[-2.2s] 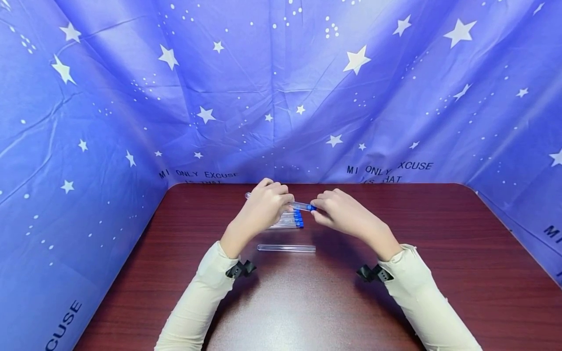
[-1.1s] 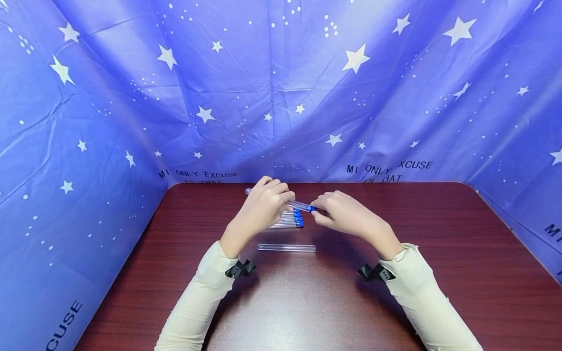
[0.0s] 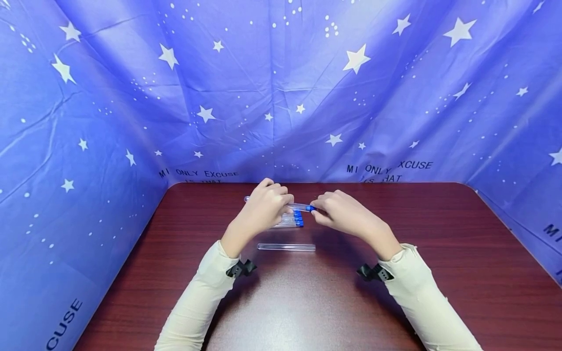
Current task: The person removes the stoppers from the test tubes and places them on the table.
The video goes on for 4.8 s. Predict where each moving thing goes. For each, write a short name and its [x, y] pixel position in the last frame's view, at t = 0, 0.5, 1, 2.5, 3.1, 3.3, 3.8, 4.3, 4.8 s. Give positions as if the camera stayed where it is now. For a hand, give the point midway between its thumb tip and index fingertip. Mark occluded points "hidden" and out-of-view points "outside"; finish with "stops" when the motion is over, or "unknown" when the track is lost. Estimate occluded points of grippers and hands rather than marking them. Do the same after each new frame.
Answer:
clear test tube: [279, 204] [277, 197] stops
left hand: [298, 208] [297, 199] stops
right hand: [325, 214] [322, 206] stops

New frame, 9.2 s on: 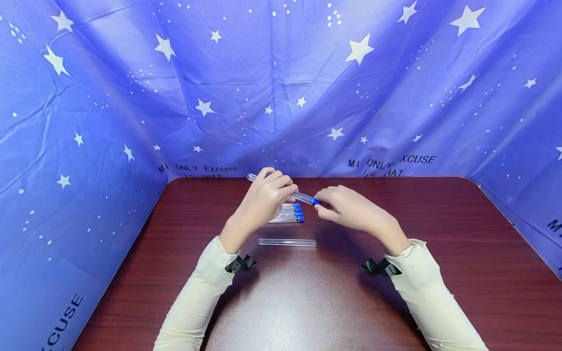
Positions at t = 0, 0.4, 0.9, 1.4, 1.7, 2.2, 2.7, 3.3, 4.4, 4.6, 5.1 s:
clear test tube: [281, 189] [283, 187] [280, 187] [279, 188] [280, 187] [280, 199] [281, 217] [280, 228] [281, 234] stops
blue stopper: [316, 202] [320, 199] [318, 196] [317, 193] [319, 187] [324, 195] [328, 216] [328, 226] stops
left hand: [304, 194] [307, 190] [304, 188] [302, 189] [303, 187] [304, 201] [305, 219] [307, 228] [304, 234] stops
right hand: [326, 209] [330, 207] [327, 202] [327, 196] [330, 192] [338, 201] [341, 218] [341, 228] [346, 230] stops

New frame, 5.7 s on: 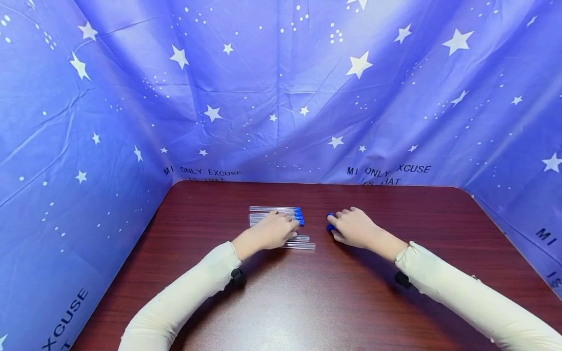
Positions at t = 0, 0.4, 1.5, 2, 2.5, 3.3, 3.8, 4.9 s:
clear test tube: hidden hidden [275, 225] [274, 225] [276, 222] [281, 184] stops
blue stopper: [301, 224] [301, 224] [300, 224] [301, 225] [303, 222] [313, 187] [317, 183] [315, 189]
left hand: [303, 233] [300, 219] [291, 226] [291, 229] [293, 225] [299, 184] [308, 180] [308, 184]
right hand: [342, 227] [326, 219] [313, 226] [315, 228] [316, 225] [323, 189] [326, 183] [325, 192]

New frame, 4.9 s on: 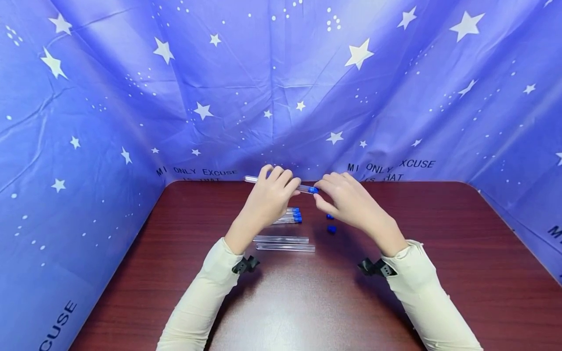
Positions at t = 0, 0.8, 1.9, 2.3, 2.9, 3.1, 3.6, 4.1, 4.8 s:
clear test tube: [278, 184] [278, 186] [277, 189] [277, 189] [276, 190] [277, 188] [278, 189] [277, 193] [276, 195]

